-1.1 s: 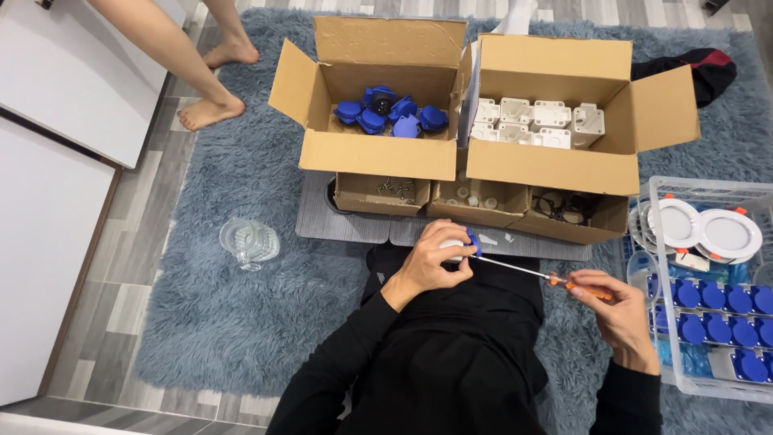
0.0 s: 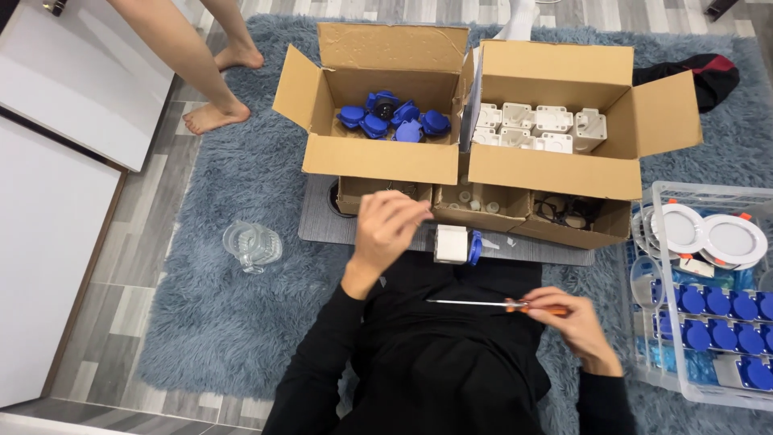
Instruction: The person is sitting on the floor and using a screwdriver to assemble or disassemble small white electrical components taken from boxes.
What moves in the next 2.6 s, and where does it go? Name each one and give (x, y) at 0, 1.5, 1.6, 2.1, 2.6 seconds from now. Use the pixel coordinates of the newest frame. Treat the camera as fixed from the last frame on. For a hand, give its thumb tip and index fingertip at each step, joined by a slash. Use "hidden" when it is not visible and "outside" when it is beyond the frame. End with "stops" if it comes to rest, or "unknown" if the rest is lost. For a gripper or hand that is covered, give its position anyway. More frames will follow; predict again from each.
orange-handled screwdriver: (507, 306) (459, 305) (459, 305) (459, 305) (471, 304)
left hand: (426, 211)/(428, 206) (463, 267)/(486, 246) (467, 268)/(487, 244) (455, 266)/(465, 237) (469, 291)/(481, 263)
right hand: (533, 315)/(531, 306) (470, 315)/(465, 302) (470, 315)/(465, 302) (470, 316)/(465, 303) (490, 294)/(484, 283)

